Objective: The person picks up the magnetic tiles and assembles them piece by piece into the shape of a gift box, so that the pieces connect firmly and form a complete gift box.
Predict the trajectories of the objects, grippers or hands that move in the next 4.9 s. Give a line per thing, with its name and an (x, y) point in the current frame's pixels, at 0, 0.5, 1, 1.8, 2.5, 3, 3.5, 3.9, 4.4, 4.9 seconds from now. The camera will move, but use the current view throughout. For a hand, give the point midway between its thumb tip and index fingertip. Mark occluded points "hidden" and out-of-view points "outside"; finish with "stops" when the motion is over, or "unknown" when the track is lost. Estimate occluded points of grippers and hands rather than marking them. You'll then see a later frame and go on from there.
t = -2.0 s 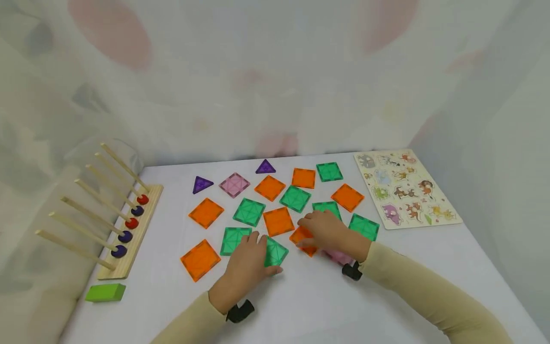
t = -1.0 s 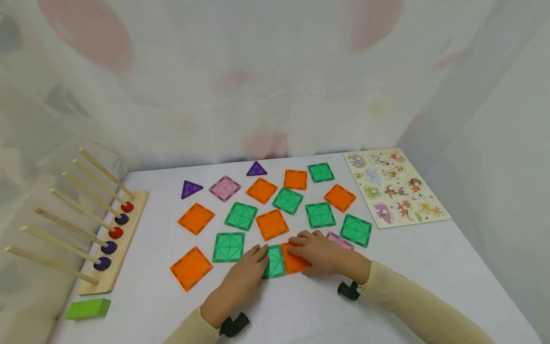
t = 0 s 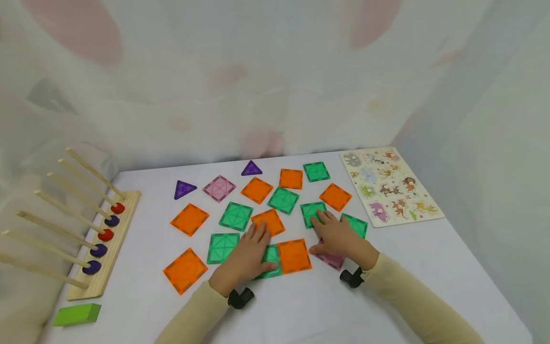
green square magnetic tile: (266, 262) (266, 264) (268, 272) (276, 274) (272, 265) (273, 263) (272, 261) stops
orange square magnetic tile: (294, 256) (293, 258) (294, 260) (303, 265) (303, 263) (303, 259) (302, 255) stops
green square magnetic tile: (315, 215) (310, 219) (306, 222) (305, 223) (294, 229) (295, 230) (292, 226) stops
green square magnetic tile: (353, 227) (353, 227) (353, 227) (353, 227) (353, 227) (353, 227) (353, 227) (350, 228) (349, 227) (329, 224)
pink square magnetic tile: (331, 254) (330, 257) (332, 258) (336, 254) (338, 250) (338, 250) (338, 250) (338, 250) (335, 253) (336, 275)
left hand: (267, 247) (265, 258) (271, 264) (264, 264) (263, 256) (263, 258) (258, 252) (223, 245) (220, 242) (219, 244)
right hand: (304, 235) (301, 242) (292, 239) (292, 244) (287, 247) (289, 250) (293, 243) (324, 234) (337, 236) (324, 246)

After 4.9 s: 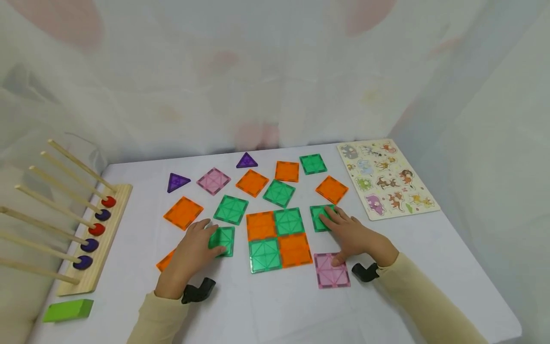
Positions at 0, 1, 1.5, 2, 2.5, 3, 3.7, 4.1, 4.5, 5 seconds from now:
green square magnetic tile: (325, 218) (314, 217) stops
pink square magnetic tile: (332, 269) (333, 270) (332, 246) (321, 244) stops
green square magnetic tile: (219, 242) (220, 242) (221, 241) (227, 244) (232, 253) stops
green square magnetic tile: (230, 209) (230, 209) (230, 209) (230, 209) (230, 209) (230, 209) (231, 226) stops
left hand: (214, 239) (212, 240) (211, 244) (216, 249) (221, 258) (229, 244) (233, 249) (235, 252) (236, 256) (237, 258)
right hand: (320, 240) (320, 260) (327, 237) (316, 232) (318, 233) (317, 234) (317, 235) (317, 235) (316, 234) (279, 211)

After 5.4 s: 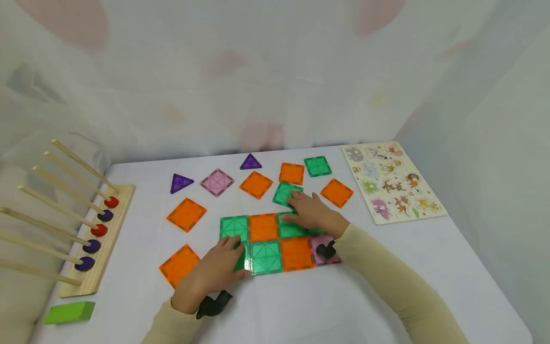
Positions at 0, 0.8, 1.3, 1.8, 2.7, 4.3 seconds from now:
orange square magnetic tile: (291, 173) (285, 181) (285, 180) (285, 180) hidden (314, 169)
orange square magnetic tile: (256, 184) (256, 184) (256, 184) (254, 185) (263, 204) (263, 204)
right hand: (277, 210) (280, 208) (267, 190) (248, 194) unknown

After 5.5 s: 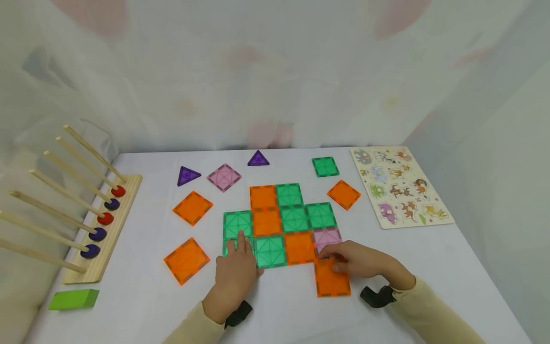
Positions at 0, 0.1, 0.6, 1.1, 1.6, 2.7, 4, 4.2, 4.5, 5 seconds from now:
orange square magnetic tile: (333, 277) (332, 277) (320, 284) (318, 295) (318, 297) hidden (305, 279) stops
orange square magnetic tile: (187, 261) (187, 261) (188, 260) (228, 312) (269, 287) (274, 283) stops
left hand: (248, 257) (246, 256) (188, 269) (236, 326) (267, 299) (271, 293) (235, 244) (223, 236) (207, 230) (208, 230)
right hand: (320, 266) (319, 267) (316, 288) (309, 316) (310, 317) unknown

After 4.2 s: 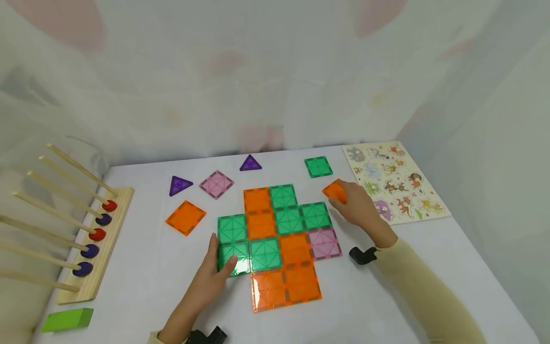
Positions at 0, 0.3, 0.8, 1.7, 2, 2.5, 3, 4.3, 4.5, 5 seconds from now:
green square magnetic tile: (316, 216) (316, 216) (316, 215) (316, 213) (316, 215) (317, 213) (317, 213) (315, 211) (315, 211) (302, 207)
pink square magnetic tile: (325, 244) (325, 244) (324, 243) (325, 242) (325, 243) (326, 240) (326, 240) (321, 238) (320, 238) (310, 233)
green square magnetic tile: (234, 259) (234, 259) (234, 258) (236, 255) (237, 255) (238, 253) (239, 248) (245, 242) (245, 242) (240, 242)
green square magnetic tile: (232, 228) (232, 228) (232, 226) (235, 223) (235, 223) (237, 222) (238, 217) (245, 213) stops
orange square magnetic tile: (302, 283) (302, 283) (302, 283) (302, 283) (302, 283) (301, 283) (296, 273) (296, 256) stops
orange square magnetic tile: (269, 290) (269, 290) (269, 290) (269, 290) (269, 290) (270, 290) (265, 278) (265, 260) (264, 260) (260, 260)
left hand: (216, 244) (200, 239) (200, 239) (215, 241) (216, 240) (218, 241) (224, 239) (248, 250) (247, 250) (242, 248)
right hand: (328, 192) (320, 221) (319, 225) (324, 220) (323, 223) (277, 290) (275, 272) unknown

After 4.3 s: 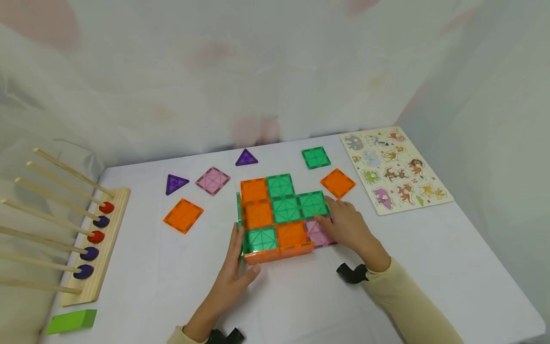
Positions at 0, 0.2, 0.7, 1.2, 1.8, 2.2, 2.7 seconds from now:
green square magnetic tile: (313, 204) (312, 204) (299, 200) stops
pink square magnetic tile: (319, 231) (319, 231) (307, 227) stops

